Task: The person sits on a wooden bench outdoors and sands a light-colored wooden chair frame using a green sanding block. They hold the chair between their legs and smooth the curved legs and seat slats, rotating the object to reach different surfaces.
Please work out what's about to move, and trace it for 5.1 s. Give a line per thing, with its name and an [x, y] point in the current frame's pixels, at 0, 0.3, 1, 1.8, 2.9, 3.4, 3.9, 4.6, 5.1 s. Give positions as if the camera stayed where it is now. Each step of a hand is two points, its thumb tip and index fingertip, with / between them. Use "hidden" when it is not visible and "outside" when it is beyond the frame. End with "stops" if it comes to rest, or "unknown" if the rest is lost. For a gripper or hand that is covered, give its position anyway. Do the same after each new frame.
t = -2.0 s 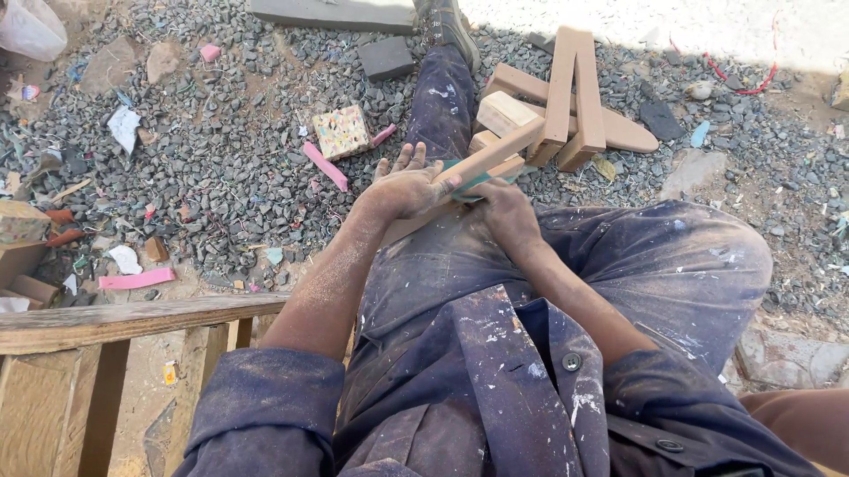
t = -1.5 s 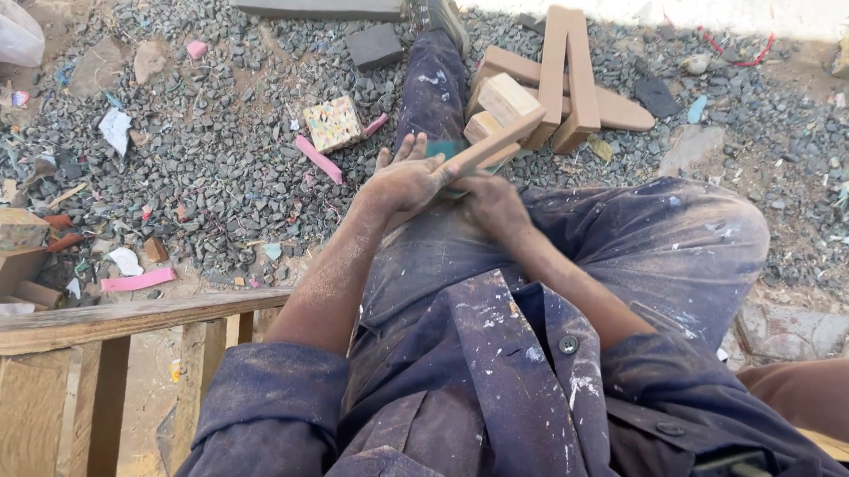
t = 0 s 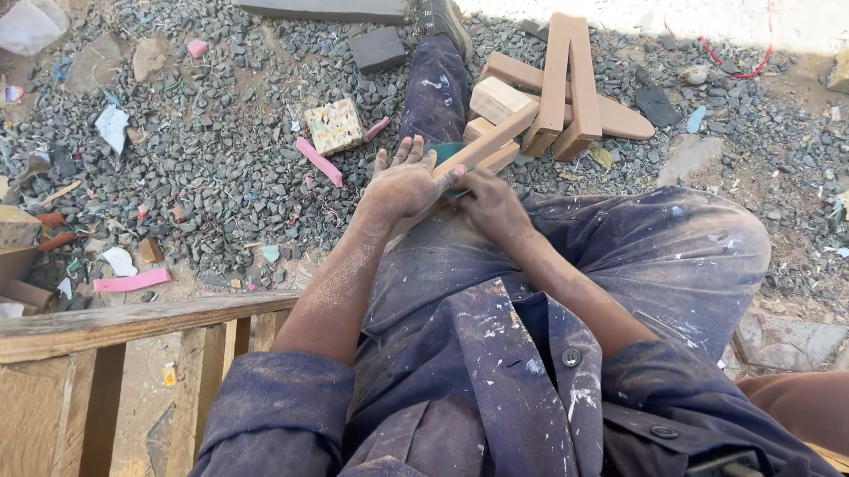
folded green-backed sandpaper: [447, 156] [450, 155] [467, 152] [467, 152] [464, 156] [467, 175] [461, 168] [454, 166] [468, 180]
left hand: [459, 161]/[428, 154] [461, 166]/[430, 155] [467, 170]/[432, 155] [465, 171]/[432, 151] [467, 176]/[432, 154] [467, 177]/[434, 155] [464, 177]/[434, 157] [466, 169]/[441, 172] [468, 176]/[443, 192]
right hand: [454, 196]/[449, 190] [454, 199]/[454, 198] [466, 190]/[462, 185] [464, 194]/[465, 187] [473, 193]/[477, 184] [470, 200]/[478, 183] [463, 197]/[469, 190] [461, 194]/[476, 189] [458, 209]/[477, 182]

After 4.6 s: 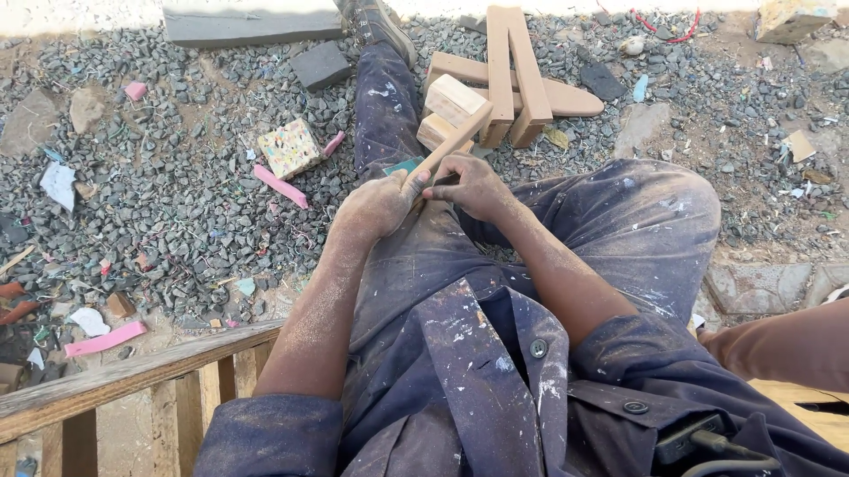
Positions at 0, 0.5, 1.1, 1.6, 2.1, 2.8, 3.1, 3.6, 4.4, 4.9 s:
folded green-backed sandpaper: [414, 170] [430, 181] [438, 178] [448, 169] [462, 178] [464, 174] stops
left hand: [424, 171]/[402, 176] [428, 177]/[407, 197] [421, 191]/[405, 193] [419, 190]/[399, 195] [423, 191]/[403, 187] [418, 191]/[400, 181] [421, 193]/[405, 183] [423, 196]/[408, 186] [399, 219]/[397, 217] [399, 219]/[394, 218]
right hand: [425, 196]/[439, 189] [424, 211]/[441, 181] [424, 213]/[439, 173] [456, 189]/[441, 175] [446, 201]/[431, 191] [452, 193]/[425, 196] [449, 189]/[424, 193] [446, 187]/[434, 192] [455, 186]/[441, 193] [453, 187]/[437, 197]

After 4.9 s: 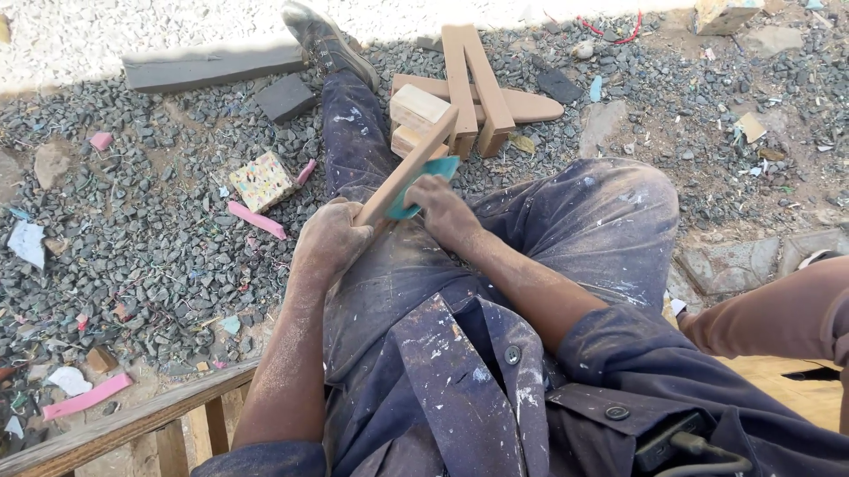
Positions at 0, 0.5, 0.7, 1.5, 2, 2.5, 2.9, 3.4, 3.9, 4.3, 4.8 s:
forked wooden frame piece with end blocks: [385, 199] [378, 201] [378, 197] [437, 153] [514, 93] [459, 83] [444, 39] [456, 60] [530, 59] [449, 42] [370, 32]
folded green-backed sandpaper: [427, 179] [457, 141] [459, 140] [518, 141] [556, 146] [543, 121] [580, 62] [533, 60] [498, 59] [482, 101] [590, 84]
left hand: [368, 234]/[364, 234] [358, 224]/[360, 213] [361, 218]/[361, 212] [418, 146]/[413, 150] [513, 120]/[507, 81] [464, 64]/[463, 76] [444, 8]/[436, 37] [453, 43]/[428, 53] [461, 66]/[468, 93] [389, 53]/[387, 59] [334, 15]/[348, 8]
right hand: [420, 198]/[405, 209] [483, 151]/[472, 141] [478, 151]/[479, 136] [473, 162]/[463, 109] [491, 134]/[493, 117] [480, 135]/[494, 100] [493, 75]/[518, 28] [445, 100]/[457, 122] [568, 48]/[548, 65] [494, 73]/[500, 84] [620, 74]/[625, 40]

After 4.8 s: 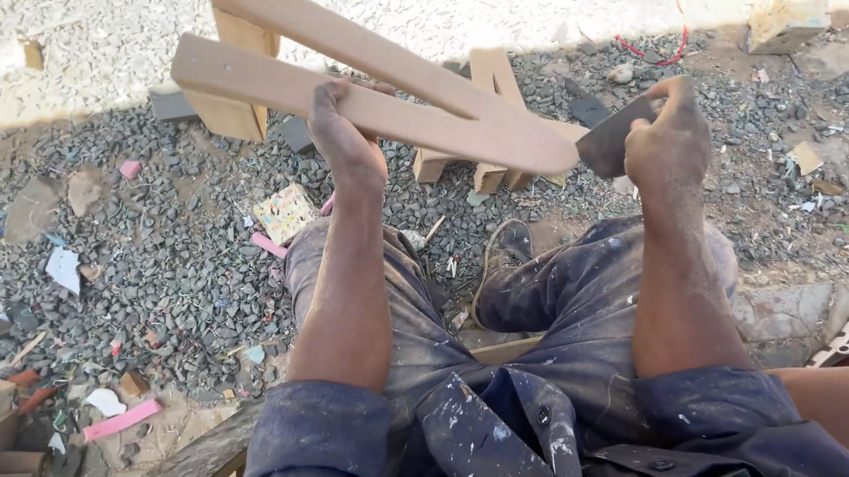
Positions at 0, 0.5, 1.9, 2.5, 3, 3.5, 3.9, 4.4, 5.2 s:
forked wooden frame piece with end blocks: [378, 99] [435, 131] [440, 141] [439, 137] [441, 145] [456, 157] [460, 164] [456, 164] [453, 142]
folded green-backed sandpaper: [614, 139] [439, 208] [504, 101] [495, 136] [485, 158] [484, 168] [486, 181] [480, 182] [489, 147]
left hand: [340, 88]/[355, 76] [405, 95]/[416, 82] [424, 98]/[433, 106] [422, 92]/[416, 100] [433, 98]/[426, 104] [460, 112]/[452, 112] [462, 123]/[455, 117] [461, 128]/[454, 123] [439, 97]/[436, 81]
right hand: [648, 130]/[654, 95] [466, 173]/[473, 168] [526, 140]/[551, 95] [502, 153]/[499, 128] [471, 180]/[501, 178] [481, 178]/[493, 179] [491, 193]/[499, 198] [476, 196]/[484, 196] [486, 174]/[494, 177]

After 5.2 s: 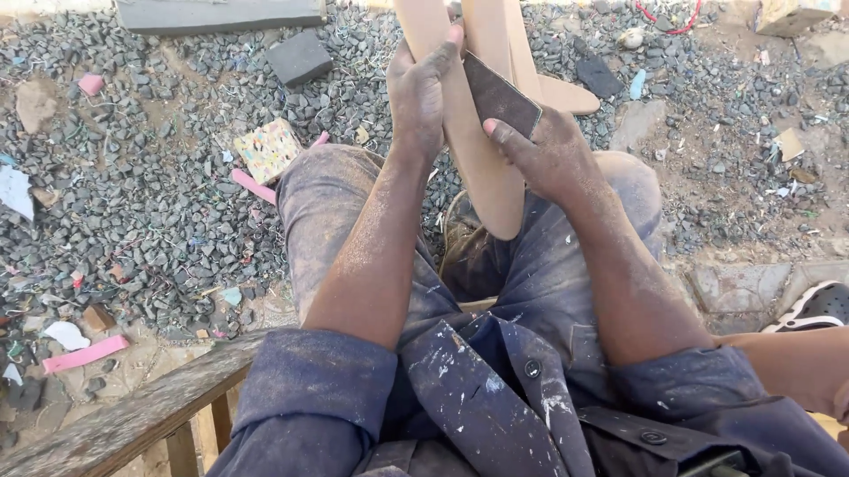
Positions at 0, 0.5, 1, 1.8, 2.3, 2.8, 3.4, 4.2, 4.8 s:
forked wooden frame piece with end blocks: [462, 93] [458, 93] [463, 94] [471, 96] [473, 99] [477, 100] [476, 99] [476, 101] [485, 100]
folded green-backed sandpaper: [501, 101] [499, 107] [497, 117] [503, 116] [500, 114] [500, 117] [503, 120] [504, 124] [504, 115]
left hand: [452, 38]/[450, 19] [441, 24]/[446, 27] [438, 33]/[447, 40] [452, 35]/[461, 43] [455, 36]/[458, 35] [458, 38]/[461, 36] [455, 37]/[465, 35] [457, 42]/[461, 42] [468, 40]/[478, 42]
right hand: [496, 131]/[502, 136] [498, 137]/[508, 157] [501, 146]/[495, 135] [510, 145]/[513, 154] [501, 136]/[507, 133] [501, 139]/[507, 136] [509, 144]/[509, 147] [514, 150]/[521, 155] [518, 142]/[527, 143]

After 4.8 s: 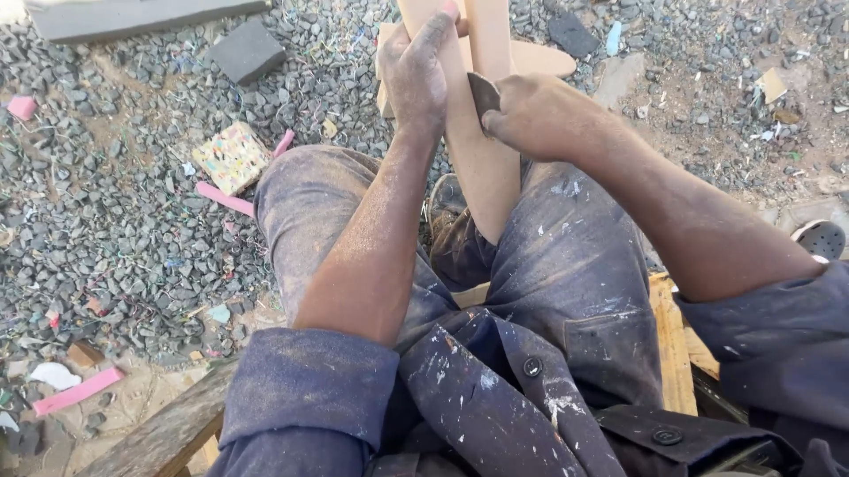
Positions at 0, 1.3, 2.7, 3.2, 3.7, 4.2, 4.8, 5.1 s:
folded green-backed sandpaper: [484, 97] [493, 109] [504, 111] [494, 110] [493, 108] [498, 101] [483, 88] [489, 94]
left hand: [441, 18]/[451, 18] [441, 23]/[453, 28] [456, 30]/[468, 29] [452, 33]/[463, 34] [446, 36]/[458, 32] [446, 28]/[462, 30] [445, 26]/[461, 29] [452, 28]/[465, 28]
right hand: [501, 126]/[510, 125] [501, 141]/[513, 144] [515, 114]/[523, 104] [513, 121]/[515, 109] [501, 116]/[505, 104] [512, 88]/[527, 71] [482, 99]/[499, 88] [490, 106]/[509, 93]

